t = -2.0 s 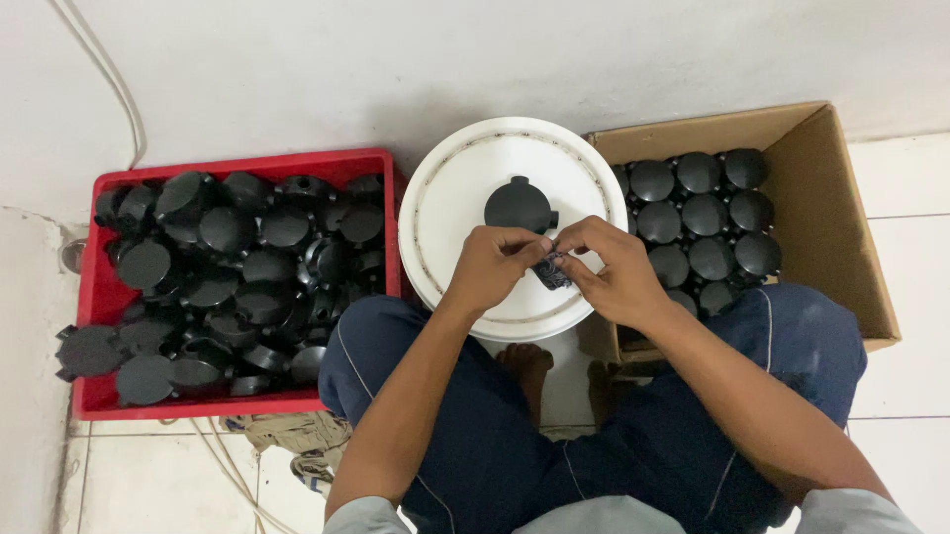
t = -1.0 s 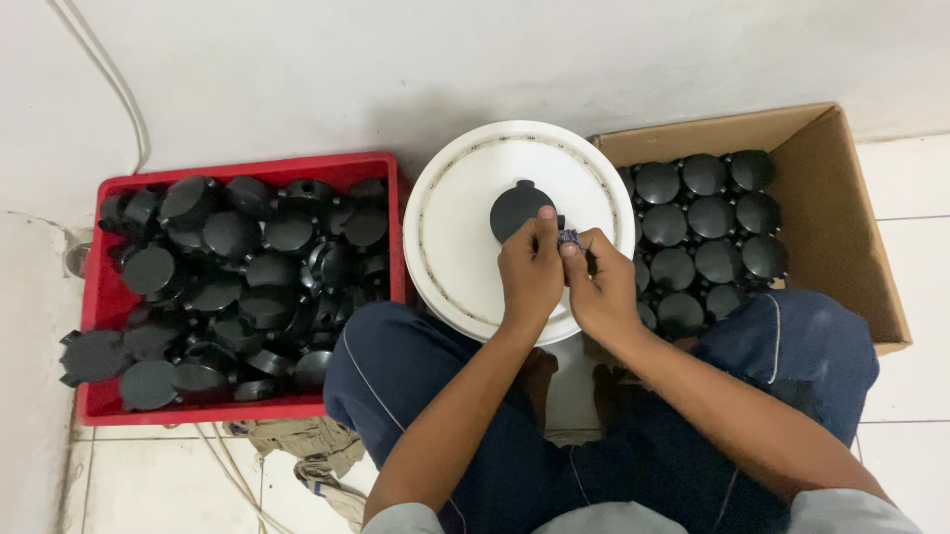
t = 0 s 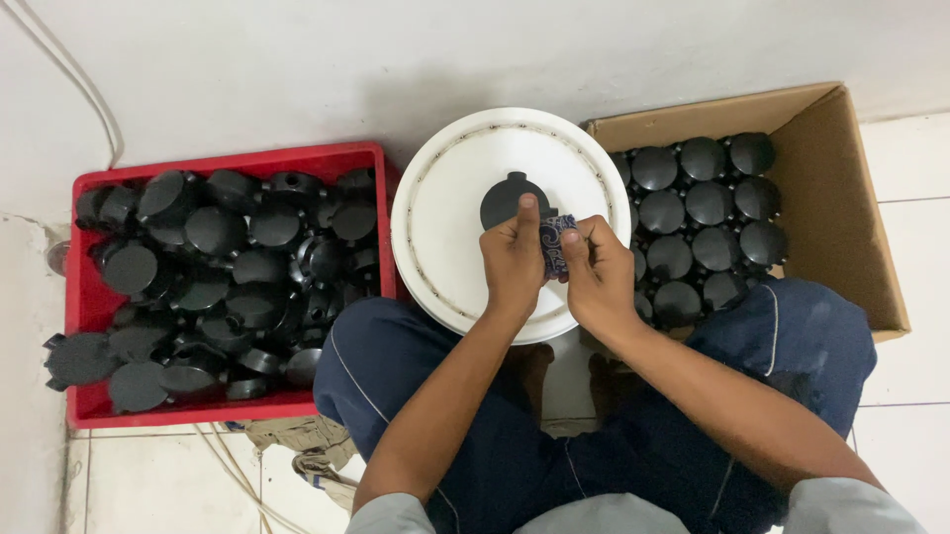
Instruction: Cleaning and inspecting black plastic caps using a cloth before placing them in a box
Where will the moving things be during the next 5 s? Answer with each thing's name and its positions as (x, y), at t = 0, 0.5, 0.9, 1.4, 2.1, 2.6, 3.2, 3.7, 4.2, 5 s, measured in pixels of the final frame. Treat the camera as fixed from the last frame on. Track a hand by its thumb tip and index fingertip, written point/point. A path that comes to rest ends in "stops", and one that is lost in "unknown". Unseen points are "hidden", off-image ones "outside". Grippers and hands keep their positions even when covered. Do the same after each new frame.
black round plastic cap: (514, 208) (514, 208) (514, 208) (518, 212) (536, 226) (532, 230) (536, 230) stops
small blue patterned cloth: (557, 245) (565, 245) (572, 228) (586, 210) (543, 234) (517, 214) (529, 206) (556, 211) (545, 246) (561, 230)
left hand: (529, 198)/(549, 248) (566, 222)/(564, 241) (585, 247)/(567, 246) (541, 237)/(489, 178) (549, 266)/(493, 189) (543, 271)/(485, 194) (546, 271)/(481, 192) (547, 272)/(477, 190) stops
right hand: (572, 231)/(562, 250) (581, 224)/(571, 243) (596, 218)/(584, 241) (589, 214)/(589, 214) (549, 248)/(533, 239) (535, 226)/(514, 218) (541, 222)/(524, 212) (581, 223)/(560, 211) (563, 262)/(542, 253) (585, 239)/(563, 230)

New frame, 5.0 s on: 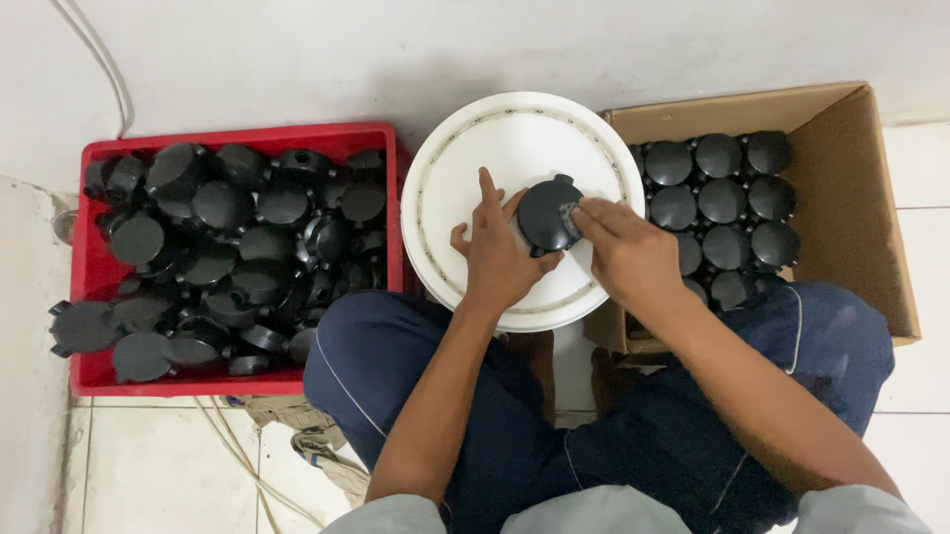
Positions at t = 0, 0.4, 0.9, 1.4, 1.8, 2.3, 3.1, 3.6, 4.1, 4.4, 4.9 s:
small blue patterned cloth: (572, 218) (527, 226) (569, 202) (559, 205) (552, 224) (535, 196) (563, 216) (558, 193) (560, 194) (536, 219) (551, 192)
right hand: (596, 228)/(574, 219) (544, 235)/(526, 227) (587, 211)/(571, 199) (580, 214)/(560, 202) (554, 247)/(537, 240) (545, 207)/(527, 202) (578, 232)/(564, 217) (574, 206)/(561, 192) (577, 206)/(561, 190) (546, 236)/(530, 228) (563, 207)/(546, 194)

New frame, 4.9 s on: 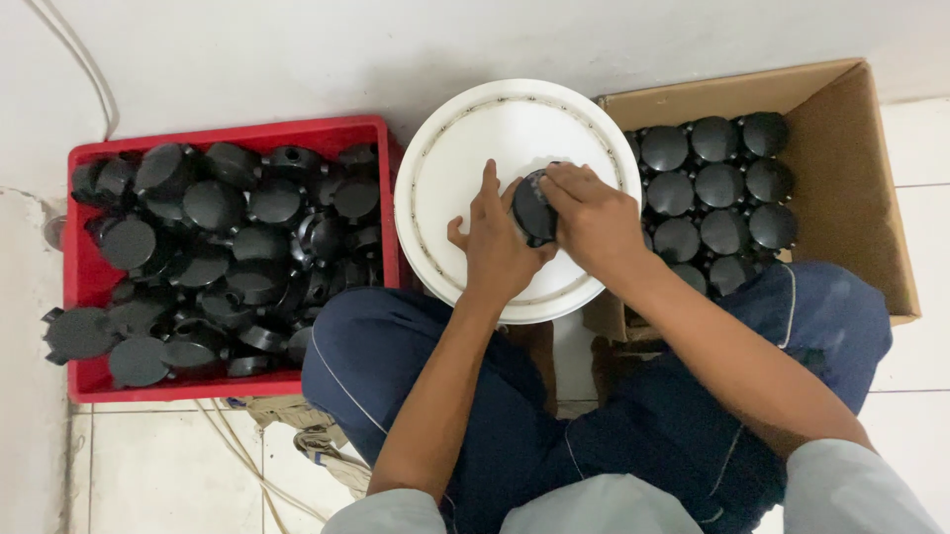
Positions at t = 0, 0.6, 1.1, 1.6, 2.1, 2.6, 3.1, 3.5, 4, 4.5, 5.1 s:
black round plastic cap: (542, 206) (544, 204) (549, 203) (551, 205) (545, 207) (550, 201) (561, 200) (567, 199) (562, 208) (558, 197) (570, 205)
small blue patterned cloth: (546, 181) (548, 180) (564, 205) (548, 217) (534, 184) (574, 205) (628, 179) (616, 179) (578, 187) (582, 212) (592, 178)
left hand: (549, 252)/(489, 164) (552, 251)/(487, 164) (554, 250)/(489, 164) (548, 243)/(487, 165) (552, 251)/(490, 167) (556, 250)/(506, 169) (572, 250)/(573, 189) (561, 218)/(553, 170) (569, 230)/(556, 176) (562, 222)/(543, 177) (574, 231)/(559, 178)
right hand: (558, 196)/(541, 183) (567, 190)/(547, 177) (585, 218)/(566, 206) (556, 240)/(538, 230) (545, 197)/(531, 188) (594, 220)/(577, 206) (641, 184)/(628, 164) (614, 186)/(610, 162) (602, 194)/(578, 180) (605, 220)/(580, 212) (617, 187)/(594, 167)

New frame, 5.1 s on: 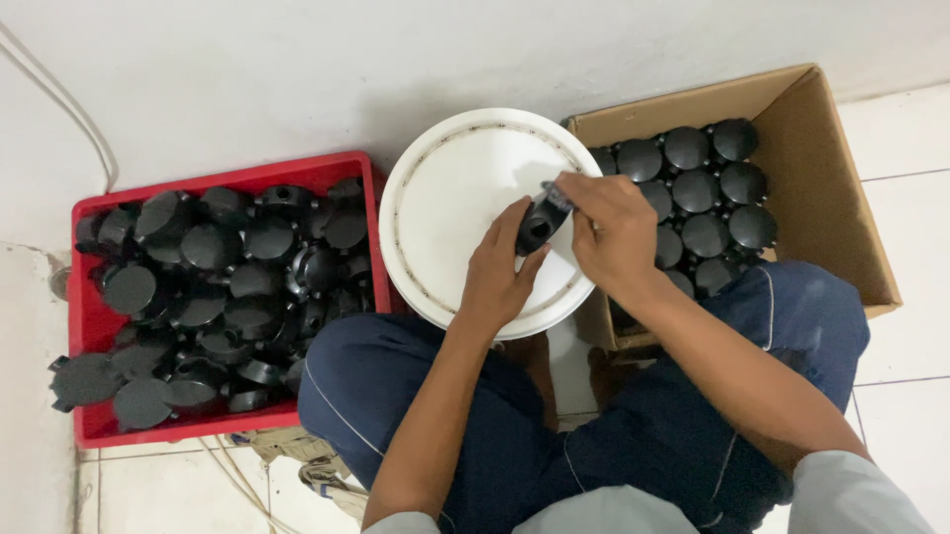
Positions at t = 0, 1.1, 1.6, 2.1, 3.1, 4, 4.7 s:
small blue patterned cloth: (557, 194) (557, 203) (557, 207) (564, 236) (565, 203) (568, 197) (565, 193)
right hand: (582, 201)/(557, 184) (580, 219)/(561, 201) (585, 214)/(557, 206) (586, 229)/(560, 236) (583, 219)/(564, 205) (594, 206)/(569, 190) (589, 205)/(567, 189)

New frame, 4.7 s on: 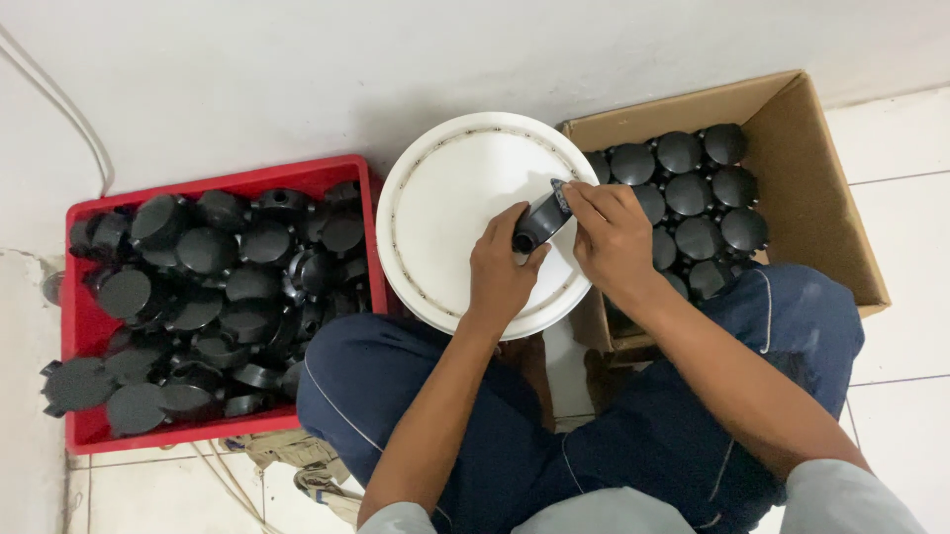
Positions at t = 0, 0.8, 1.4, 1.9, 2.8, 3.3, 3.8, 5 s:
small blue patterned cloth: (561, 196) (561, 247) (569, 242) (587, 243) (576, 228) (583, 245) (587, 232) (579, 244)
left hand: (545, 246)/(524, 203) (535, 240)/(535, 195) (535, 232)/(542, 202) (536, 239)/(537, 204) (535, 242)/(536, 202) (529, 237)/(539, 211) (529, 247)/(537, 213) (536, 238)/(534, 204)
right hand: (585, 208)/(563, 192) (573, 247)/(553, 233) (581, 245)/(564, 243) (586, 240)/(577, 228) (589, 230)/(569, 216) (578, 235)/(570, 234) (592, 241)/(573, 241) (581, 248)/(553, 232)

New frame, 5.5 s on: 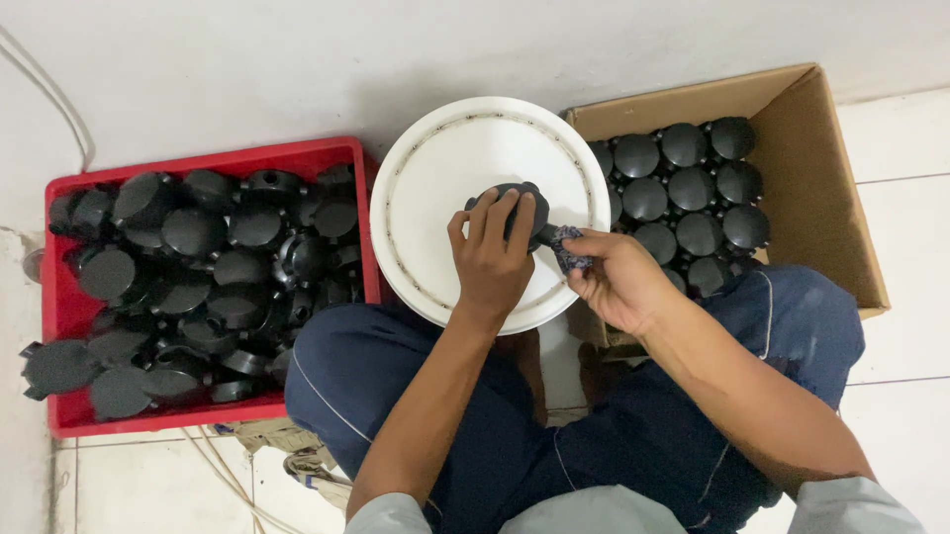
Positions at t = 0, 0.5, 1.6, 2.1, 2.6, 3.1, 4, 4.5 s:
black round plastic cap: (512, 217) (538, 217) (526, 215) (533, 222) (526, 223) (529, 226) (500, 211) (472, 202)
small blue patterned cloth: (572, 249) (584, 230) (519, 216) (523, 205) (521, 195) (538, 189) (525, 232) (517, 242)
left hand: (514, 213)/(532, 197) (551, 226)/(521, 181) (480, 203)/(501, 181) (489, 207)/(513, 185) (485, 202)/(510, 181) (487, 203)/(514, 180) (453, 199)/(473, 169) (409, 196)/(435, 158)
right hand: (568, 244)/(559, 234) (584, 233)/(566, 219) (531, 245)/(509, 233) (537, 239)/(515, 228) (533, 222)/(513, 215) (548, 214)/(528, 204) (539, 263)/(520, 256) (536, 240)/(520, 223)

